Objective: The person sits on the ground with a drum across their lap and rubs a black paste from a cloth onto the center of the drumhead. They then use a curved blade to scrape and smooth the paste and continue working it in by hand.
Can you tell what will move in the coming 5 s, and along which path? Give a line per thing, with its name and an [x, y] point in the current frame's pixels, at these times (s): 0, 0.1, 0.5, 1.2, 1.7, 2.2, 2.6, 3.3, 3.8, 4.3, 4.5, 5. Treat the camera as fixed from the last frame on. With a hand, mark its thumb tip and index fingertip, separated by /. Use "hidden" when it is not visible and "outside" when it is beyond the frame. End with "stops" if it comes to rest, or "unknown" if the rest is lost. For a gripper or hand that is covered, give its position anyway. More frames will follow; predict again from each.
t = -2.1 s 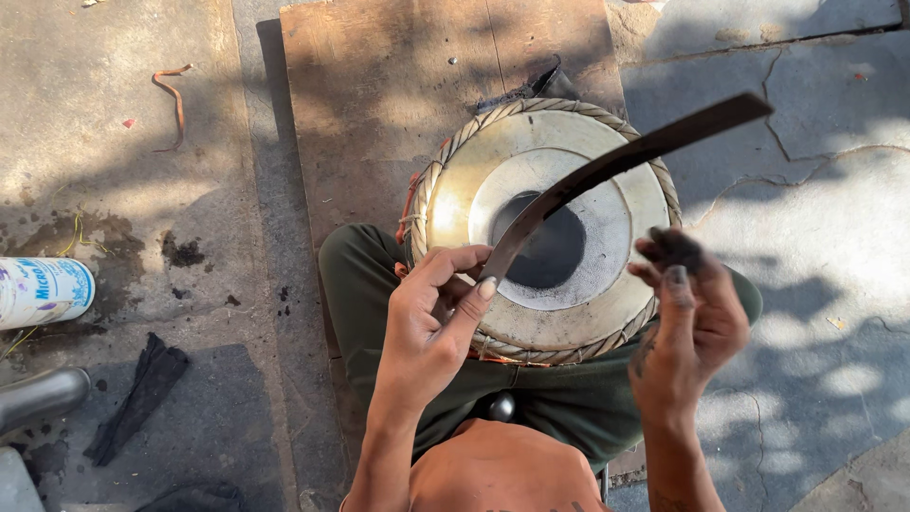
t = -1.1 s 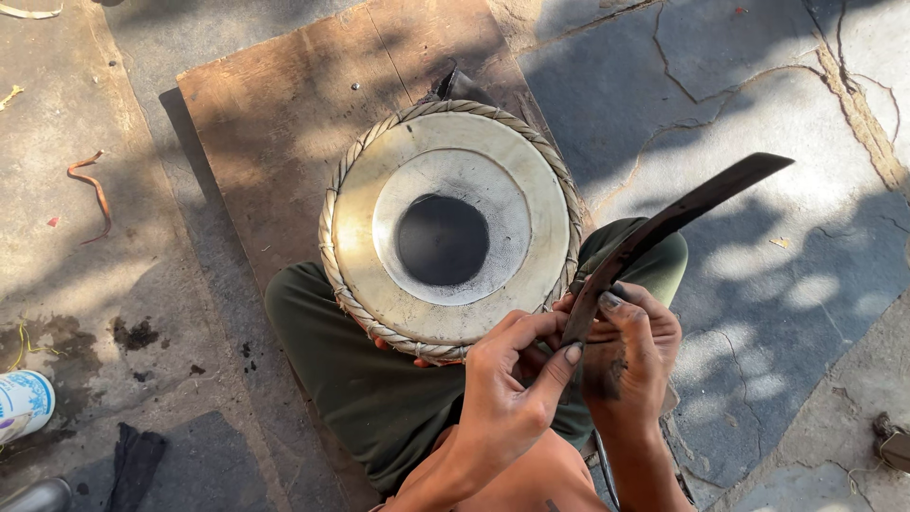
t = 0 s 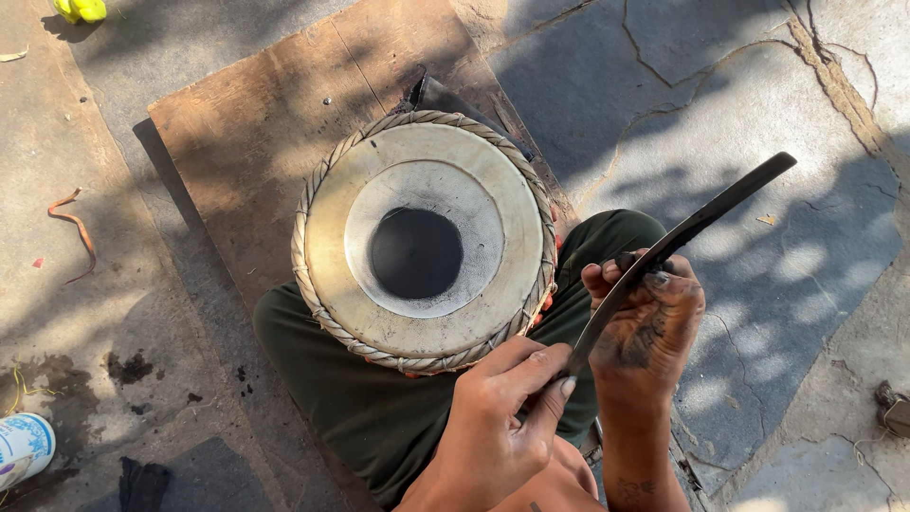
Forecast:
curved metal blade: [657, 256] [660, 260] [660, 264] [653, 282] [643, 279] [604, 296] [568, 285] [393, 215] [378, 255] [386, 264] [383, 263] [476, 197]
dark gray paste cloth: [452, 102] [452, 102] [452, 102] [452, 102] [452, 102] [452, 102] [452, 102] [452, 102] [441, 126] [450, 122] [447, 121] [452, 92]
left hand: [569, 385]/[572, 356] [569, 389]/[574, 358] [567, 393]/[576, 362] [561, 408]/[571, 372] [553, 404]/[562, 367] [548, 393]/[552, 365] [541, 385]/[544, 366] [416, 300]/[408, 280] [406, 322]/[395, 308] [409, 328]/[397, 313] [410, 326]/[399, 311] [480, 276]/[480, 260]
right hand: [670, 276]/[649, 267] [681, 274]/[658, 265] [694, 261]/[672, 257] [707, 249]/[689, 245] [710, 248]/[682, 241] [717, 260]/[680, 244] [649, 250]/[667, 237] [553, 113]/[548, 133] [507, 140]/[507, 127] [503, 99]/[496, 104] [504, 95]/[497, 98] [523, 203]/[517, 167]

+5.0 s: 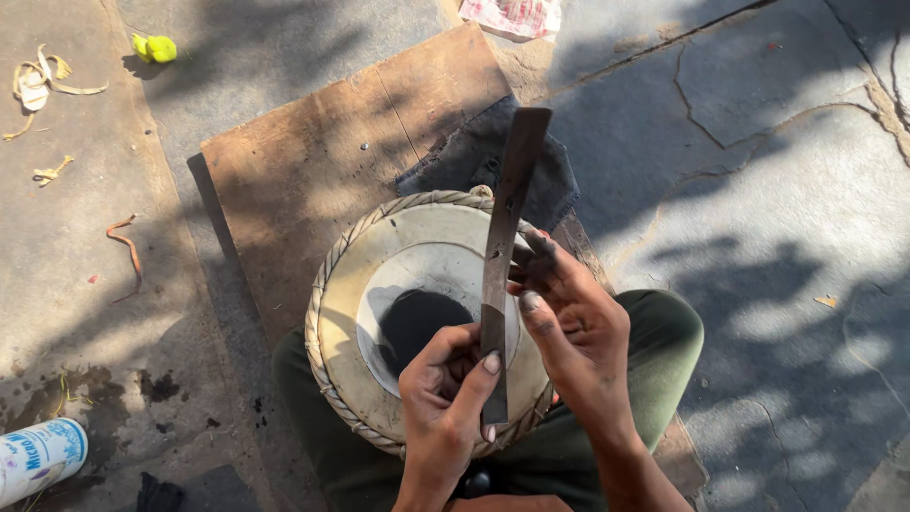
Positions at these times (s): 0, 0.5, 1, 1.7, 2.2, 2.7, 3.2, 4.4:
curved metal blade: [496, 270] [563, 281] [592, 289] [592, 323] [335, 352] [302, 408] [277, 424] [248, 504]
left hand: [493, 355]/[495, 336] [531, 390]/[531, 369] [543, 414]/[549, 379] [543, 419]/[544, 396] [355, 419]/[360, 399] [339, 455]/[340, 440] [320, 467]/[320, 451] [315, 496]/[314, 496]
right hand: [544, 283]/[542, 242] [579, 288]/[564, 283] [629, 263]/[618, 256] [704, 264]/[645, 242] [596, 139]/[584, 143] [510, 156]/[509, 143] [534, 137]/[532, 130] [578, 89]/[566, 73]

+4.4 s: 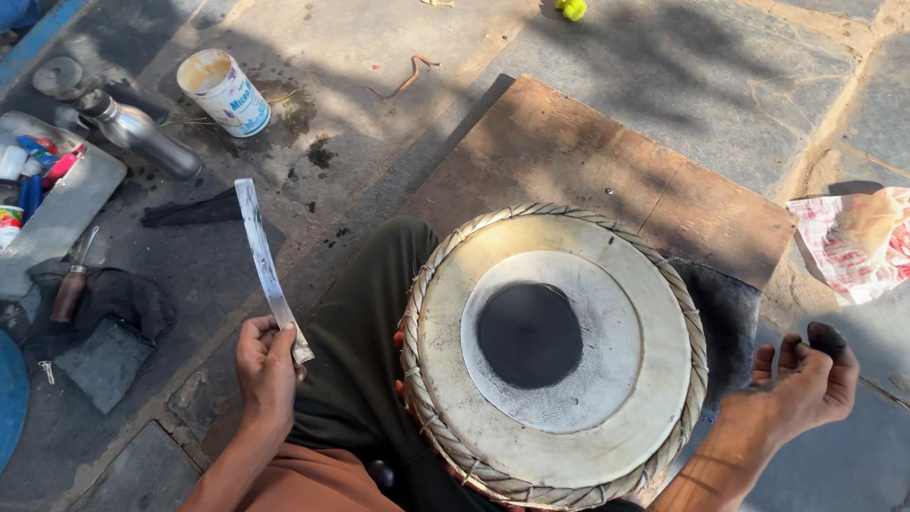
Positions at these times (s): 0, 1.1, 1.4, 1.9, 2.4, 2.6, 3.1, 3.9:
curved metal blade: [266, 270] [653, 350] [429, 176] [399, 195] [419, 199] [423, 203] [439, 212] [460, 229]
left hand: [293, 323]/[291, 322] [579, 431]/[579, 414] [425, 270]/[426, 268] [418, 293]/[410, 286] [432, 292]/[422, 288] [438, 297]/[428, 289] [444, 306]/[438, 288] [456, 316]/[450, 296]
right hand: [832, 355]/[836, 333] [849, 400]/[862, 361] [871, 397]/[870, 383] [803, 334]/[799, 324] [846, 369]/[834, 335] [892, 447]/[864, 366] [513, 451]/[550, 393] [507, 440]/[525, 376]

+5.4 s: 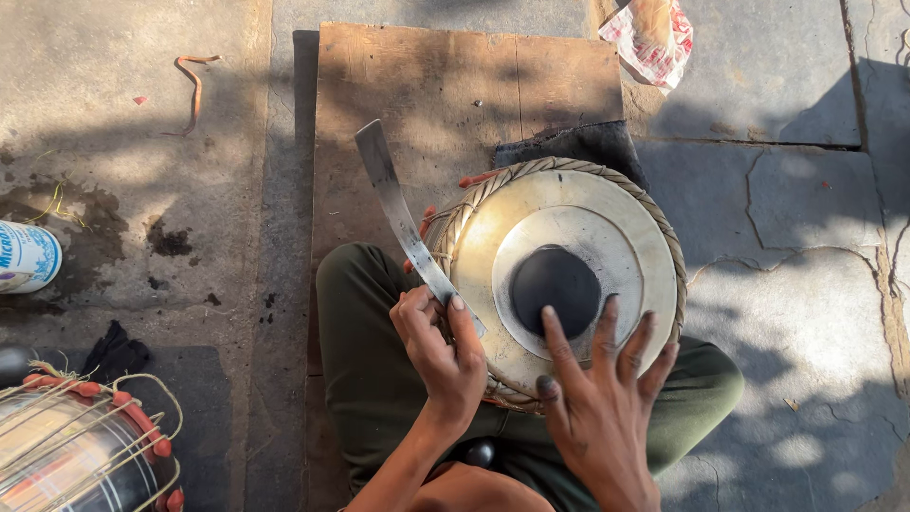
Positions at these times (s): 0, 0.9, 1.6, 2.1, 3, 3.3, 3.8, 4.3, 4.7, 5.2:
curved metal blade: [404, 230] [412, 225] [400, 227] [388, 237] [397, 232] [388, 231] [385, 239] [385, 238] [384, 236] [397, 234]
right hand: [548, 350]/[551, 294] [549, 354]/[554, 297] [543, 342]/[530, 293] [540, 347]/[535, 295] [567, 341]/[573, 288] [534, 342]/[533, 287] [538, 357]/[538, 303] [563, 359]/[560, 307] [569, 355]/[568, 303] [563, 330]/[560, 282]

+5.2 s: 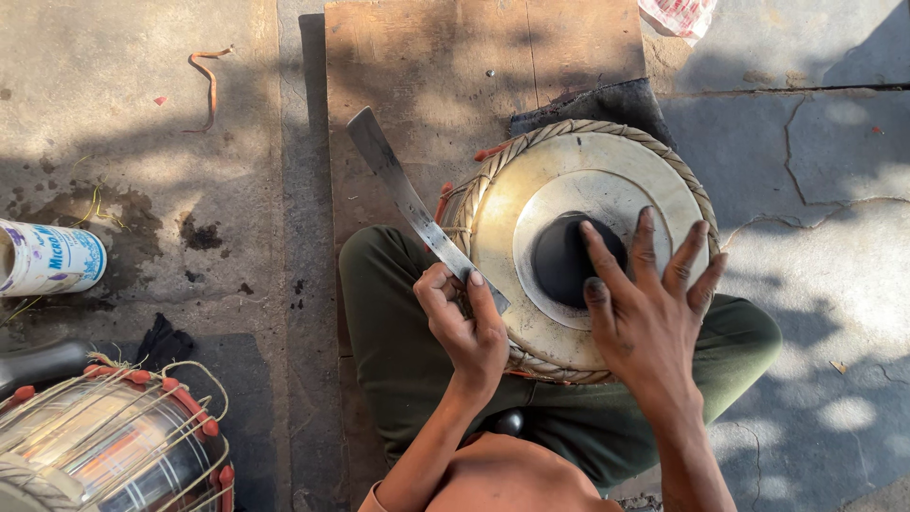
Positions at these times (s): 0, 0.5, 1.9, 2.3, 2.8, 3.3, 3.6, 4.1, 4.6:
right hand: [589, 300]/[584, 252] [571, 330]/[554, 280] [580, 308]/[580, 251] [561, 320]/[555, 264] [557, 314]/[550, 262] [557, 327]/[561, 272] [583, 310]/[590, 256] [570, 310]/[584, 256] [563, 314]/[561, 265]

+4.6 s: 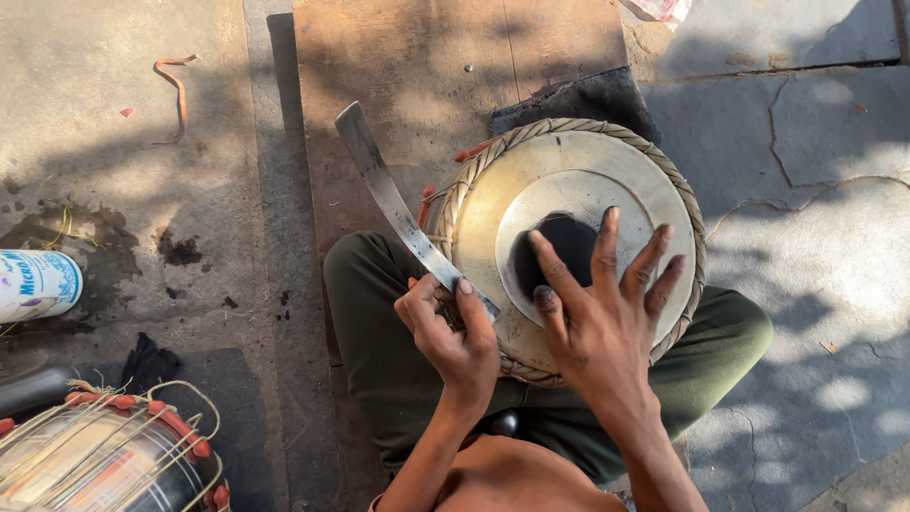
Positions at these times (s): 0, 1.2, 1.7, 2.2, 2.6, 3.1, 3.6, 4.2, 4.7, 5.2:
curved metal blade: [400, 219] [417, 155] [436, 141] [445, 168] [444, 172] [329, 188] [280, 313] [319, 302] stops
drum with cream head and black center: [572, 250] [572, 250] [572, 250] [572, 250] [572, 250] [572, 250] [572, 250] [572, 250] [546, 261] [559, 259]
left hand: [466, 286]/[449, 279] [436, 278]/[428, 269] [426, 282]/[416, 273] [426, 280]/[416, 273] [427, 281]/[418, 273] [323, 276]/[321, 272] [279, 332]/[269, 344] [294, 281]/[275, 277] [648, 282]/[675, 203] [659, 242]/[672, 136]
right hand: [553, 314]/[548, 265] [571, 305]/[568, 254] [570, 311]/[571, 258] [561, 288]/[563, 240] [547, 325]/[557, 266] [565, 328]/[578, 269] [568, 319]/[578, 263] [553, 294]/[558, 235] [693, 291]/[676, 256] [712, 290]/[692, 268]

